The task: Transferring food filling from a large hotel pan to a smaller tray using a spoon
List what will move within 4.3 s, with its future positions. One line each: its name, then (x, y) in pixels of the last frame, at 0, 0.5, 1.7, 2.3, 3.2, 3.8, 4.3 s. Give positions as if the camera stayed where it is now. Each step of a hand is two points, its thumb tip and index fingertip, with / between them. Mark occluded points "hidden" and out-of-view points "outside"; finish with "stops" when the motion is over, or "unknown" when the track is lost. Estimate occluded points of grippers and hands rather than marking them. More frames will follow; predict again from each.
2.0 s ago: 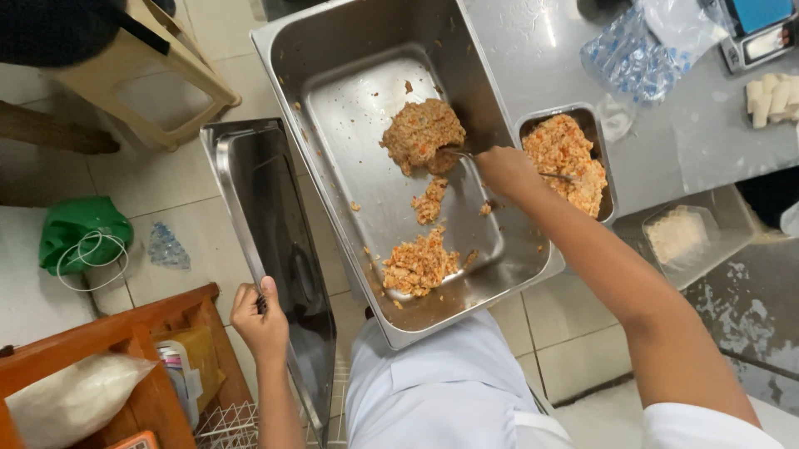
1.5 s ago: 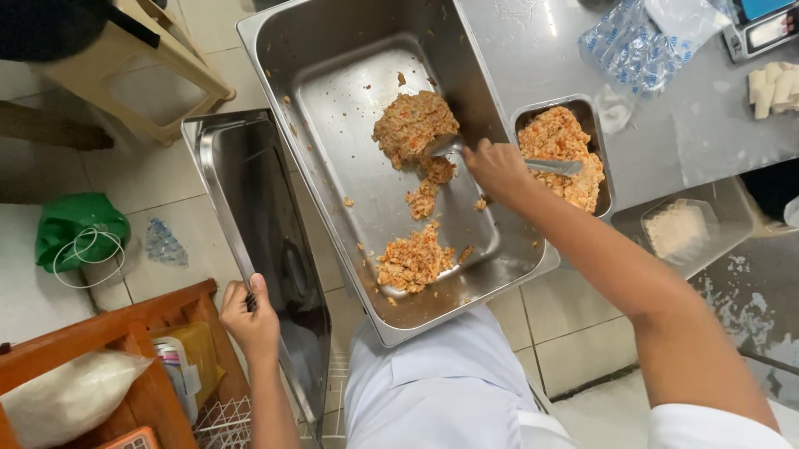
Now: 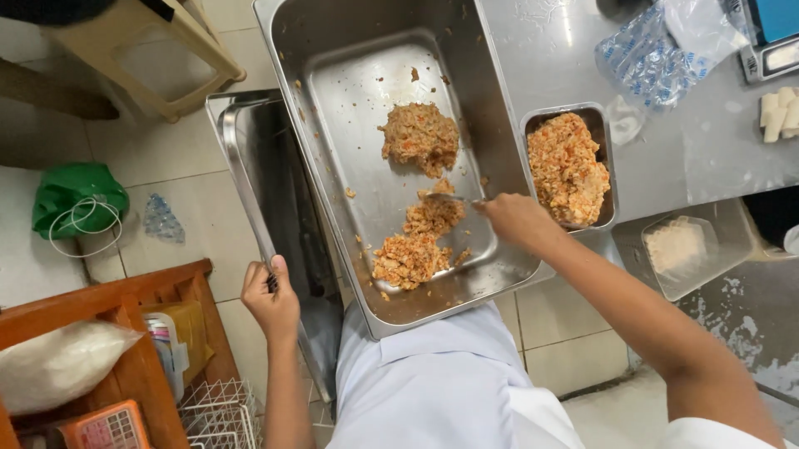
large metal serving spoon: (474, 202) (458, 251) (443, 257) (462, 250) (555, 236) (560, 245) (668, 196)
steel hotel pan lid: (277, 237) (291, 240) (303, 238) (305, 223) (310, 229) stops
metal fork: (271, 283) (292, 282) (305, 271) (305, 253) stops
orange minced food filling: (411, 256) (408, 264) (391, 279) (399, 266) (495, 206) (490, 220) (609, 171)
left hand: (275, 258)/(283, 284) (294, 258)/(304, 282) (310, 244)/(313, 256) (306, 230)/(310, 240) stops
right hand: (499, 219)/(486, 218) (480, 262)/(455, 249) (432, 274)/(433, 274) (455, 257)/(461, 259) (549, 240)/(541, 240) (547, 251)/(540, 251) (658, 202)/(653, 201)

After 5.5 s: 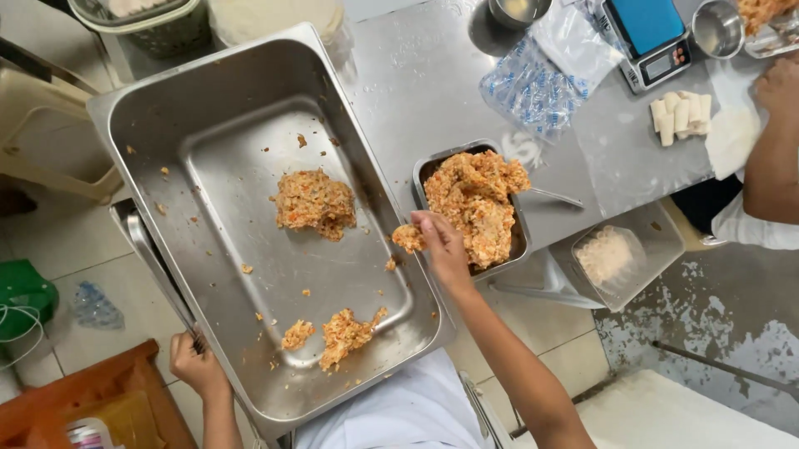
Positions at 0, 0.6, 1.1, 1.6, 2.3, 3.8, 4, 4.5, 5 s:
large metal serving spoon: (537, 191) (537, 187) (539, 195) (533, 208) (516, 198) (403, 232) (405, 275) (407, 277) (369, 316)
steel hotel pan lid: (181, 318) (186, 319) (185, 315) (183, 309) (186, 308) (200, 323) stops
orange minced food filling: (484, 185) (484, 185) (496, 179) (489, 185) (469, 199) stops
left hand: (193, 329)/(203, 345) (196, 326)/(201, 355) (210, 330)/(211, 347) (212, 327)/(210, 335) (201, 323)/(212, 347) stops
right hand: (421, 223)/(410, 216) (549, 187)/(539, 166) (535, 199)/(540, 206) (537, 200)/(531, 194) (529, 223)/(519, 199) (408, 231)/(407, 229) (418, 278)/(421, 282) (422, 279)/(424, 276) (388, 312)/(377, 309)

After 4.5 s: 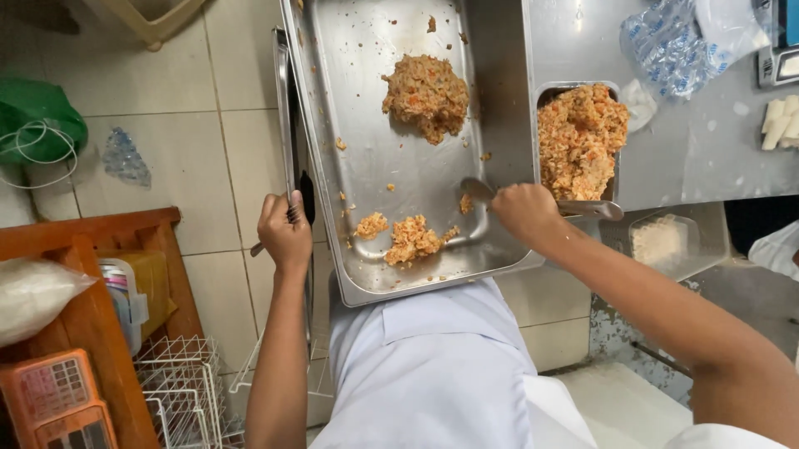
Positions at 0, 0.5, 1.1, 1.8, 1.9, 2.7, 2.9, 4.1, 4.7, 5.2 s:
large metal serving spoon: (506, 200) (470, 223) (428, 230) (424, 246) (423, 245) (640, 172) (621, 166) (649, 153) (624, 224) (507, 143)
steel hotel pan lid: (295, 185) (295, 180) (301, 177) (298, 168) (299, 170) (284, 181) (275, 187) (275, 182) (282, 184) (281, 188)
metal fork: (290, 217) (293, 213) (297, 209) (296, 202) (297, 203) (276, 204) (266, 212) (263, 209) (270, 208) (274, 214)
orange minced food filling: (579, 142) (579, 142) (373, 239) (369, 257) (369, 254) (603, 126) (593, 121) (579, 148) stops
left hand: (294, 193)/(296, 201) (298, 188)/(298, 205) (301, 183)/(300, 204) (302, 177)/(299, 198) (303, 177)/(301, 198) (282, 182)/(282, 197) (269, 190)/(272, 205) (266, 185)/(269, 198) (274, 186)/(277, 197) (278, 192)/(281, 203)
right hand: (511, 209)/(510, 207) (478, 228)/(464, 223) (434, 239)/(423, 236) (420, 250)/(412, 248) (423, 250)/(412, 247) (637, 189)/(639, 178) (615, 195)/(617, 171) (647, 182)/(647, 149) (630, 243)/(624, 222) (525, 172)/(505, 140)

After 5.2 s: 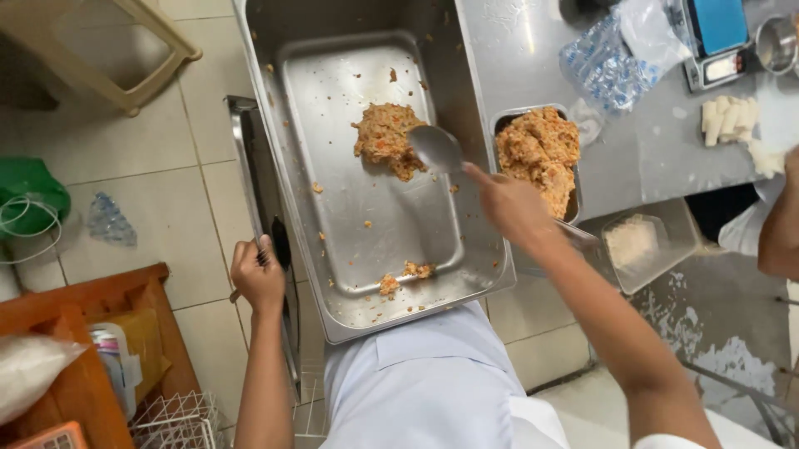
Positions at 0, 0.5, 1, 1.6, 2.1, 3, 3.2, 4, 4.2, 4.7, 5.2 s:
large metal serving spoon: (469, 170) (413, 163) (403, 161) (374, 230) (452, 235) (567, 234) (576, 234) (591, 226) (588, 209) (591, 211) (582, 232)
steel hotel pan lid: (266, 234) (272, 235) (267, 236) (262, 230) (258, 221) (231, 212) (221, 212) (222, 217) (225, 216) (222, 215) (218, 210)
metal fork: (261, 259) (268, 260) (261, 262) (257, 257) (249, 246) (239, 257) (236, 261) (235, 265) (235, 263) (230, 264) (228, 261)
orange minced food filling: (538, 156) (538, 156) (538, 156) (334, 217) (417, 210) (560, 199) (561, 199) (541, 169) stops
left hand: (263, 238)/(267, 248) (271, 237)/(273, 253) (264, 239)/(267, 252) (262, 235)/(264, 246) (254, 224)/(256, 237) (239, 234)/(243, 260) (235, 236)/(242, 254) (233, 240)/(236, 271) (234, 239)/(241, 269) (229, 240)/(234, 271) (225, 238)/(233, 267)
right hand: (490, 194)/(467, 167) (425, 176)/(411, 156) (415, 192)/(401, 164) (384, 235)/(368, 226) (462, 246)/(448, 230) (562, 258)/(569, 225) (572, 255)/(581, 227) (586, 229)/(577, 231) (581, 206)/(580, 229) (588, 214)/(596, 209) (581, 239)/(584, 229)

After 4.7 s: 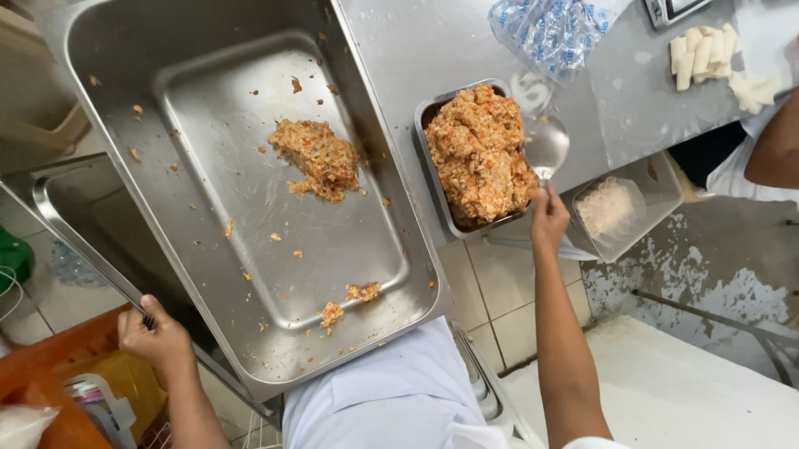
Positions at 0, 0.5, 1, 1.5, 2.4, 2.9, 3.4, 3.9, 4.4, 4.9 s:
large metal serving spoon: (546, 185) (535, 212) (507, 182) (359, 152) (373, 178) (298, 245) (270, 230) (476, 226) (543, 188) (514, 200)
steel hotel pan lid: (125, 272) (120, 267) (149, 278) (175, 272) (168, 260) (168, 261) (160, 267) (154, 256) (148, 252) (146, 253)
metal fork: (147, 321) (145, 317) (158, 318) (178, 307) (175, 291) (177, 295) (169, 299) (164, 291) stops
orange minced food filling: (481, 155) (481, 155) (481, 155) (481, 155) (481, 155) (254, 225) (228, 203) (451, 177) (492, 163) (476, 150)
left hand: (139, 296)/(155, 327) (136, 295)/(152, 322) (150, 294)/(162, 305) (174, 282)/(183, 294) (171, 266)/(180, 286) (173, 270)/(180, 279) (165, 273)/(175, 287) (159, 265)/(170, 280) stops
right hand: (541, 190)/(551, 180) (534, 221)/(539, 206) (516, 204)/(511, 181) (364, 163)/(353, 149) (379, 192)/(367, 184) (316, 261)/(299, 243) (276, 234)/(264, 220) (476, 242)/(474, 222) (543, 214)/(543, 185) (511, 221)/(511, 197)

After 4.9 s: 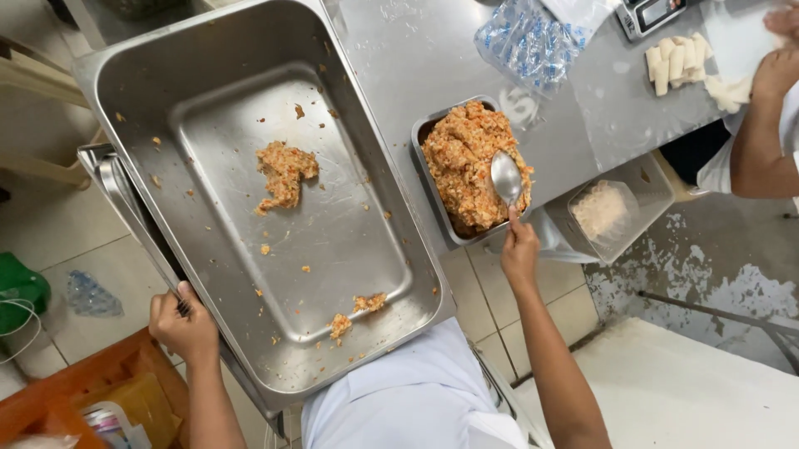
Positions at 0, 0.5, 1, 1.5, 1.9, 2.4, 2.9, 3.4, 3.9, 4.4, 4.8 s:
large metal serving spoon: (512, 210) (534, 208) (523, 198) (427, 200) (538, 247) (510, 237) (495, 232) (481, 231) (495, 226) (520, 226) (352, 188)
left hand: (179, 284)/(188, 300) (177, 278)/(186, 296) (174, 275)/(187, 297) (183, 275)/(190, 289) (180, 274)/(193, 290) (183, 276)/(193, 293) (182, 272)/(193, 288) (183, 271)/(192, 287) (182, 272)/(191, 283) (178, 277)/(189, 297) (177, 286)/(186, 296)
right hand: (510, 229)/(509, 206) (535, 213)/(535, 197) (520, 216)/(518, 203) (442, 222)/(425, 199) (549, 263)/(537, 236) (523, 257)/(511, 232) (493, 238)/(497, 233) (480, 234)/(482, 231) (502, 233)/(494, 221) (517, 225)/(521, 216) (373, 200)/(346, 179)

